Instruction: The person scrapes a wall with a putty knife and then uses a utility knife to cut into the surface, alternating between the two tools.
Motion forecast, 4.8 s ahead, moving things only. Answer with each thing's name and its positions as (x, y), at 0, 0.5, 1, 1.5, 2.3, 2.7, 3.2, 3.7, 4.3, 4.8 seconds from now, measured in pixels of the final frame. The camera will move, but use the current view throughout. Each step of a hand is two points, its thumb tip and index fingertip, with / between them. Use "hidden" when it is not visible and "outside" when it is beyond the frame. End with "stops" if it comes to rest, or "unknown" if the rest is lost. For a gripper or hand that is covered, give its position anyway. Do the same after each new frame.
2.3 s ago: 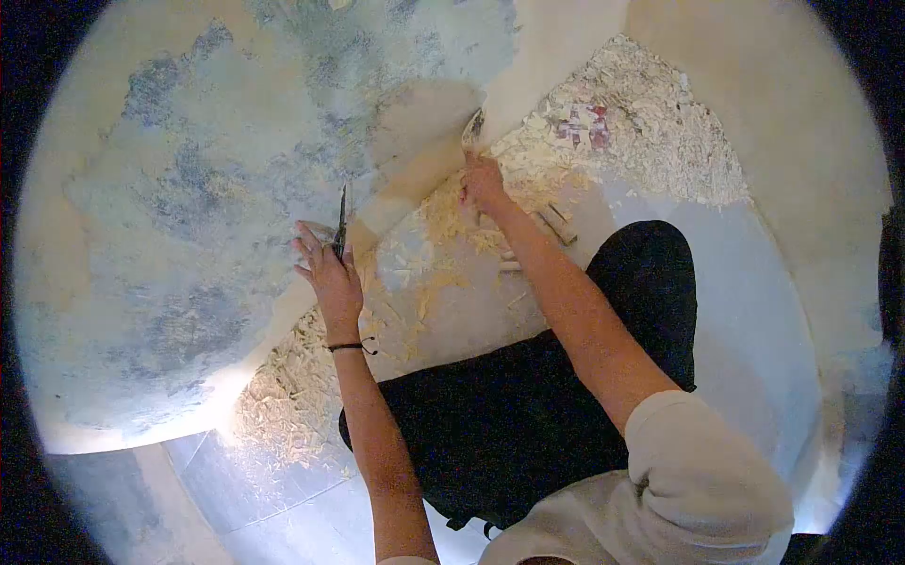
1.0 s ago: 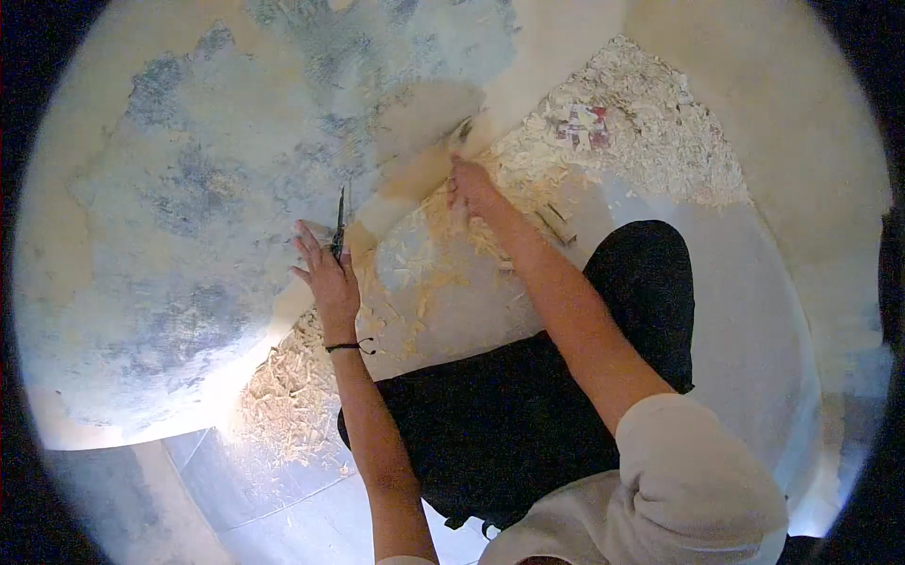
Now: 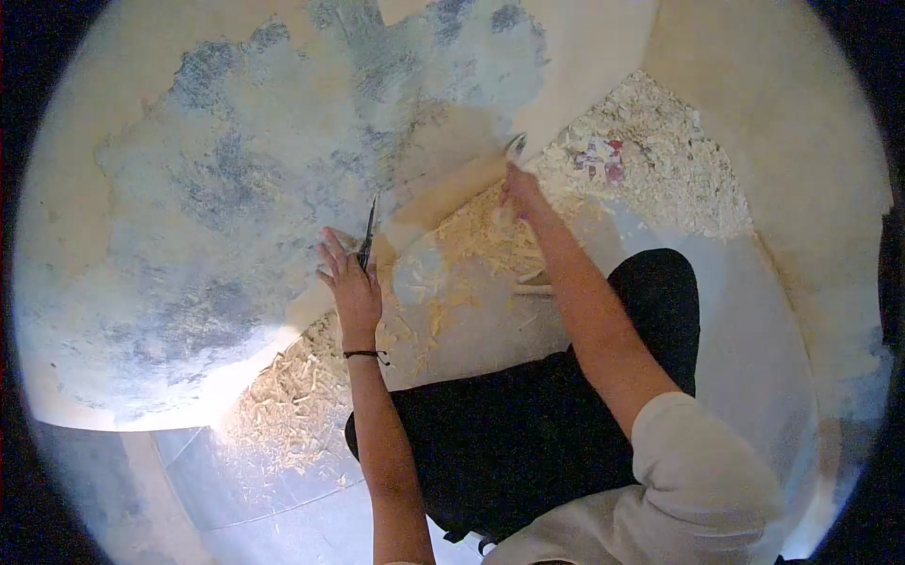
putty knife with pale handle: (512, 157) (515, 144) (503, 168) (516, 150) (539, 131) (496, 155) (505, 149) (532, 141) (525, 145) (493, 170)
right hand: (500, 162)/(494, 171) (498, 155)/(501, 163) (485, 204)/(496, 211) (504, 214)/(499, 200) (536, 179)/(527, 169) (476, 199)/(474, 197) (488, 182)/(487, 184) (519, 180)/(517, 173) (504, 177)/(508, 180) (492, 215)/(492, 219)

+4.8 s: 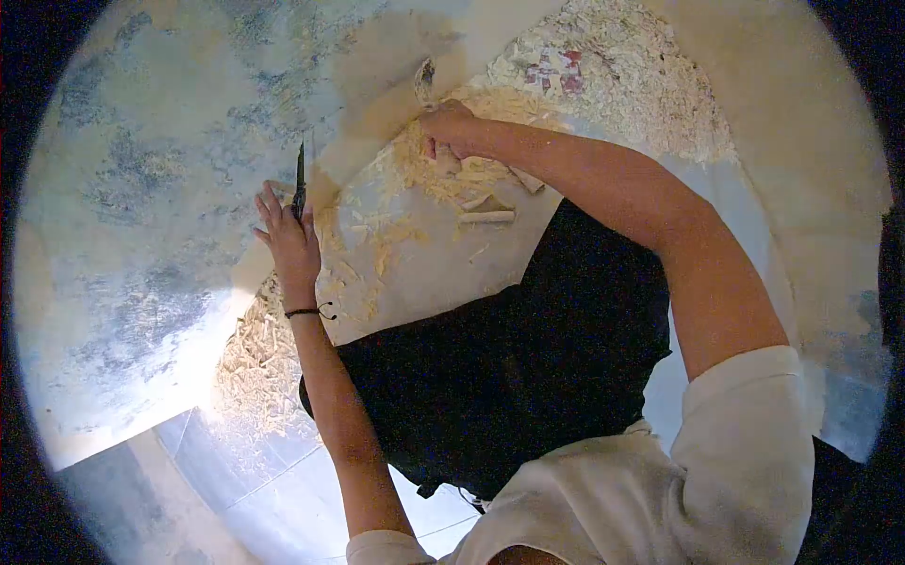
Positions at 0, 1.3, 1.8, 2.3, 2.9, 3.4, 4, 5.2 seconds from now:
putty knife with pale handle: (426, 90) (447, 78) (436, 83) (442, 74) (457, 65) (465, 59) (469, 58) (446, 60)
right hand: (429, 140)/(430, 144) (445, 125)/(444, 123) (418, 108)/(422, 113) (430, 101)/(431, 108) (443, 87)/(441, 94) (445, 82)/(446, 88) (451, 88)/(449, 91) (430, 83)/(432, 98)

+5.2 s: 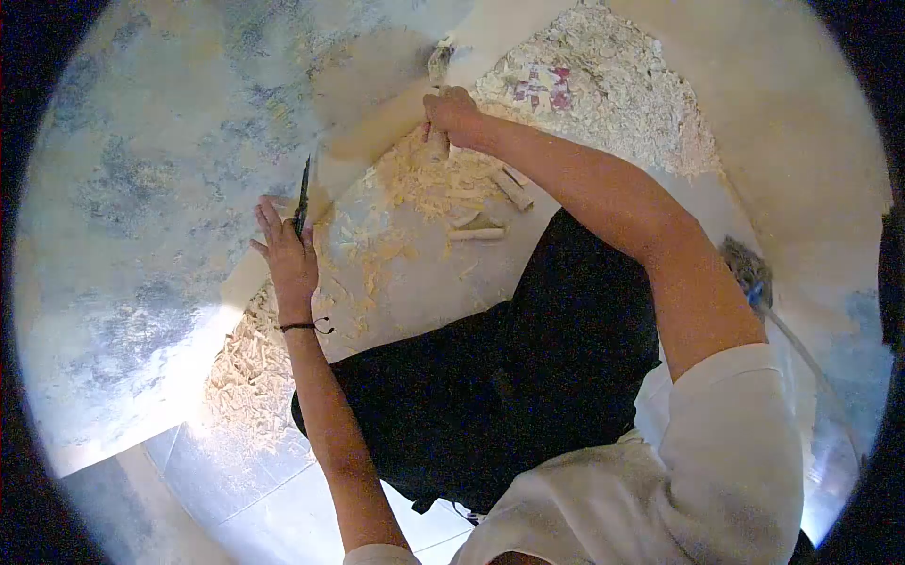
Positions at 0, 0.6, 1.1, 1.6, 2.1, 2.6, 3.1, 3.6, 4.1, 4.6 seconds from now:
putty knife with pale handle: (438, 76) (475, 51) (441, 68) (438, 70) (423, 78) (429, 70) (438, 64) (458, 57) (412, 86) (420, 89)
right hand: (422, 100)/(423, 115) (442, 85)/(443, 88) (418, 101)/(422, 113) (417, 95)/(422, 105) (416, 113)/(423, 117) (415, 101)/(421, 111) (420, 99)/(425, 98) (432, 89)/(435, 89) (400, 117)/(398, 126) (408, 120)/(409, 132)

